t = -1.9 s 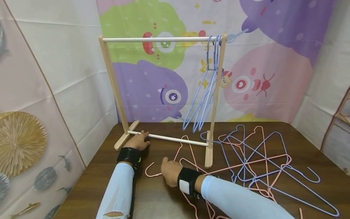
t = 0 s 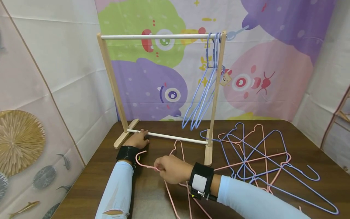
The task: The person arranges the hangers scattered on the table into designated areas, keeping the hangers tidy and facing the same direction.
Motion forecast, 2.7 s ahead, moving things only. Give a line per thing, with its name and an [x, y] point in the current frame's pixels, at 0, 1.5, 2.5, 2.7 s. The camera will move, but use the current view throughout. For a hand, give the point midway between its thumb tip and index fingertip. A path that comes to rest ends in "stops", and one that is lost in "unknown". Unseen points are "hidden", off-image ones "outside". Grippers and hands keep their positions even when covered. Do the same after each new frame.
pink wire hanger: [178, 179] [174, 155] [150, 139] [150, 114]
pink wire hanger: [203, 208] [204, 196] [219, 194] [219, 194]
right hand: [159, 169] [162, 139] [148, 103] [149, 82]

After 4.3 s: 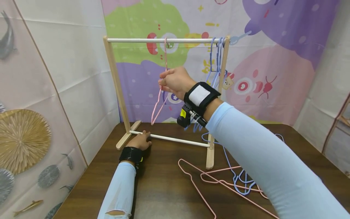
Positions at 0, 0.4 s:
right hand: [158, 81] [161, 89]

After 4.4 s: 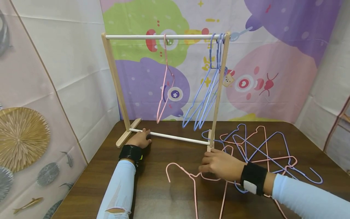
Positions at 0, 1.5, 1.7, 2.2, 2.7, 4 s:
pink wire hanger: [212, 187] [198, 170] [188, 168] [177, 164] [174, 134] [171, 84]
right hand: [201, 165] [196, 163] [187, 165] [173, 155] [171, 117] [167, 72]

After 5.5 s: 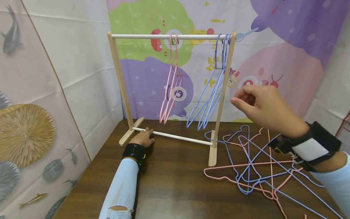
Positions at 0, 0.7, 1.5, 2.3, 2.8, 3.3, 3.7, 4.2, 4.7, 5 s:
blue wire hanger: [281, 181] [281, 181] [280, 182] [274, 184] [268, 178] [257, 174] [241, 170] [202, 168] [184, 158] [181, 152]
right hand: [227, 103] [242, 158] [252, 180] [249, 166] [254, 145] [248, 139] [226, 135] [194, 139] [177, 124] [175, 116]

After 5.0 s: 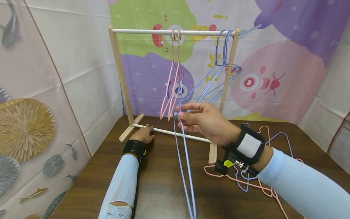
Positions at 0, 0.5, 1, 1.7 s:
blue wire hanger: [184, 149] [177, 152] [188, 118] [207, 87]
right hand: [177, 113] [171, 116] [187, 89] [203, 61]

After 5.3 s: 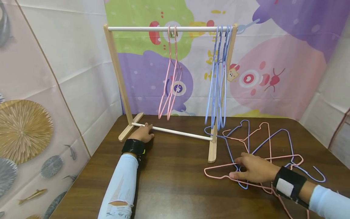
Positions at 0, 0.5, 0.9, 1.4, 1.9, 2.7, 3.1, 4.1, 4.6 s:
pink wire hanger: [259, 172] [260, 173] [250, 161] [236, 158] [236, 158] [237, 157] [237, 157] [238, 159] [235, 152]
right hand: [227, 167] [227, 172] [223, 173] [221, 173] [221, 169] [245, 147] [250, 157] [248, 155] [240, 140]

